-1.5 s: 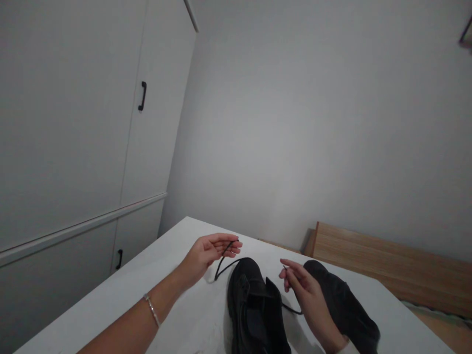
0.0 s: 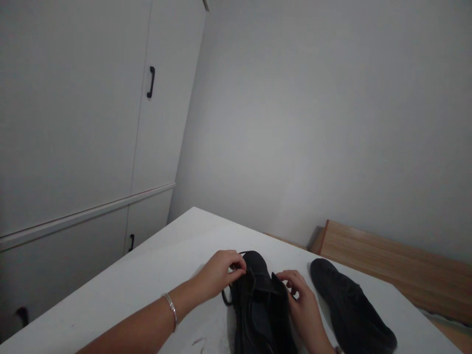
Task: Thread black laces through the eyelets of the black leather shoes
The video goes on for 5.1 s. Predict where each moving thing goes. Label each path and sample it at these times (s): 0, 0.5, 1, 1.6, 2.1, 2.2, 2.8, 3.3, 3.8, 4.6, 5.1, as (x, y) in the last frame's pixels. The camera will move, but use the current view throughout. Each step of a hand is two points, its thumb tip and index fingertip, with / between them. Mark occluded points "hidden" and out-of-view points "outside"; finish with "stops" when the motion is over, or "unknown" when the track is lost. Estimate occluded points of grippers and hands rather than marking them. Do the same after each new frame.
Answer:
black shoelace: (245, 269) (255, 273) (263, 269) (268, 258) (266, 259) (263, 257) (256, 250) (282, 250) (307, 239) (323, 230) (333, 241)
black leather shoe: (260, 307) (259, 305) (259, 304) (264, 303) (264, 303) (264, 303) (264, 303) (264, 303) (264, 316) (267, 318) (267, 318)
left hand: (244, 273)/(248, 276) (254, 269)/(255, 272) (247, 274)/(252, 277) (268, 245)/(269, 247) (258, 237)/(263, 232) (255, 235)/(255, 234) (248, 243)/(246, 240) (269, 242)/(269, 237) (280, 291)/(280, 274) (327, 225)/(317, 217) (343, 197)/(352, 189)
right hand: (280, 282)/(274, 281) (282, 273)/(272, 271) (276, 271)/(267, 277) (269, 243)/(271, 245) (271, 251)/(267, 248) (271, 252)/(267, 249) (266, 251)/(263, 250) (321, 227)/(316, 224) (362, 170)/(365, 163) (381, 158)/(384, 145) (385, 174)/(392, 164)

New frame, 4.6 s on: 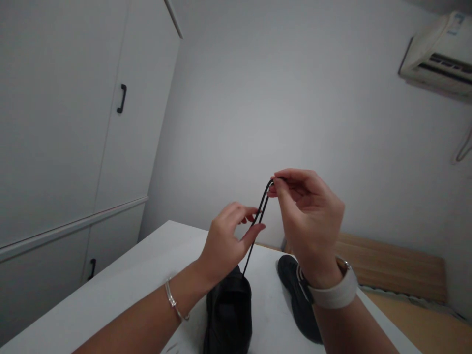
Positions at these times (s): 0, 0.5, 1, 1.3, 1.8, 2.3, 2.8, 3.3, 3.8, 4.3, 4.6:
black shoelace: (255, 228) (258, 234) (250, 248) (241, 266) (232, 271) (233, 274) stops
black leather shoe: (229, 313) (229, 313) (229, 313) (229, 313) (229, 313) (227, 292) (226, 293) (227, 295) stops
left hand: (263, 225)/(258, 220) (270, 205)/(274, 199) (264, 197)/(271, 200) (197, 187)/(204, 189) (188, 225)/(191, 224) (212, 277)/(217, 280) (213, 280)/(219, 282) (217, 276)/(222, 281) (216, 278)/(223, 278) (227, 286)/(227, 276) (220, 282)/(228, 282)
right hand: (279, 183)/(277, 177) (278, 192)/(278, 187) (290, 200)/(290, 200) (323, 227)/(325, 230) (293, 254)/(291, 247) (248, 279)/(247, 284) (247, 280)/(246, 287) (247, 279)/(246, 285) (246, 282)/(244, 286) (247, 282)/(243, 277) (249, 282)/(239, 277)

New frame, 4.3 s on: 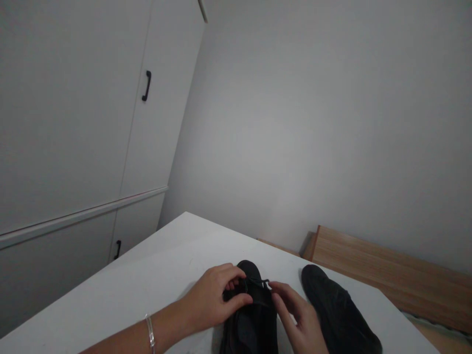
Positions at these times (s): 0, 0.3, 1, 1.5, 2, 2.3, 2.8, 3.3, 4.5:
black shoelace: (256, 283) (257, 284) (261, 281) (288, 273) (285, 266) (275, 267) (255, 285) (254, 285) (259, 287)
black leather shoe: (251, 312) (252, 314) (254, 321) (264, 318) (264, 318) (264, 318) (264, 318) (264, 318) (255, 311)
left hand: (249, 298)/(249, 284) (240, 291)/(250, 291) (255, 271)/(262, 272) (296, 221)/(296, 225) (306, 239)/(303, 234) (285, 224)/(285, 226) (219, 226)/(217, 230) (214, 233)/(212, 236) (245, 293)/(251, 290)
right hand: (273, 296)/(266, 288) (275, 296)/(262, 287) (271, 273)/(264, 274) (323, 238)/(318, 236) (304, 238)/(304, 231) (297, 238)/(294, 233) (331, 269)/(326, 265) (325, 273)/(322, 274) (274, 296)/(267, 299)

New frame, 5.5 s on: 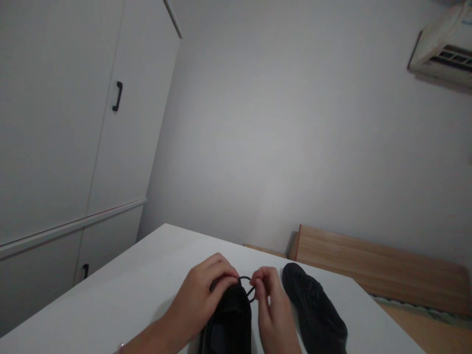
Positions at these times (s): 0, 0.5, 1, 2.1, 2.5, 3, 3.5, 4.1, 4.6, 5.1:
black shoelace: (246, 285) (232, 293) (240, 291) (232, 290) (232, 293) (230, 296) (232, 297) (231, 298) stops
black leather shoe: (229, 319) (223, 313) stops
left hand: (230, 275)/(235, 284) (193, 233)/(192, 233) (224, 253)/(225, 255) (209, 242)/(211, 242) (214, 274)/(212, 281) (210, 297)/(213, 304) (217, 299)/(218, 305) (214, 299)/(226, 302) (214, 321)/(223, 309) (211, 310)/(220, 312)
right hand: (260, 281)/(254, 285) (307, 270)/(310, 272) (277, 277)/(274, 278) (275, 266)/(273, 263) (255, 292)/(255, 298) (249, 308)/(247, 314) (249, 309)/(248, 315) (248, 307)/(236, 300) (250, 313)/(234, 310) (250, 332)/(233, 317)

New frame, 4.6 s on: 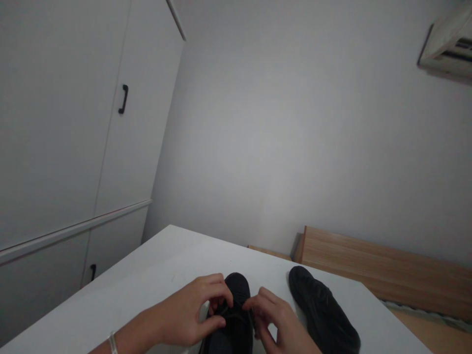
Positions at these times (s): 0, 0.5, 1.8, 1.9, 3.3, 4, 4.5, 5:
black shoelace: (237, 307) (237, 307) (245, 300) (247, 301) (245, 310) (245, 307) (244, 303) (247, 314)
black leather shoe: (232, 319) (232, 318) (236, 332) stops
left hand: (221, 328)/(230, 316) (217, 317)/(227, 319) (245, 299)/(245, 302) (247, 304)/(246, 305) (225, 319)/(226, 314) (245, 314)/(247, 312) (243, 301)/(244, 304) (241, 310)/(239, 311)
right hand: (258, 321)/(242, 317) (258, 340)/(240, 324) (257, 293)/(254, 292) (251, 300)/(247, 302) (266, 310)/(259, 302) (250, 304)/(247, 313) (245, 304)/(240, 297) (259, 322)/(256, 326)

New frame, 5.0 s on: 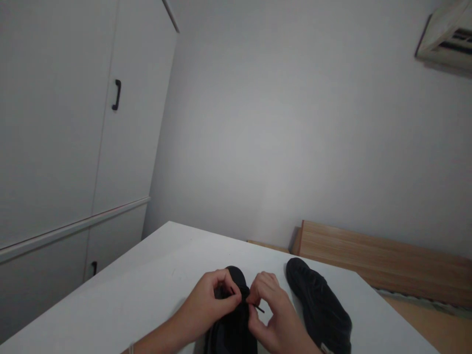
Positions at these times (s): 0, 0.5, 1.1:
left hand: (239, 298)/(237, 299) (232, 306)/(234, 302) (232, 294)/(238, 308)
right hand: (256, 308)/(253, 312) (249, 292)/(243, 296) (243, 295)/(238, 301)

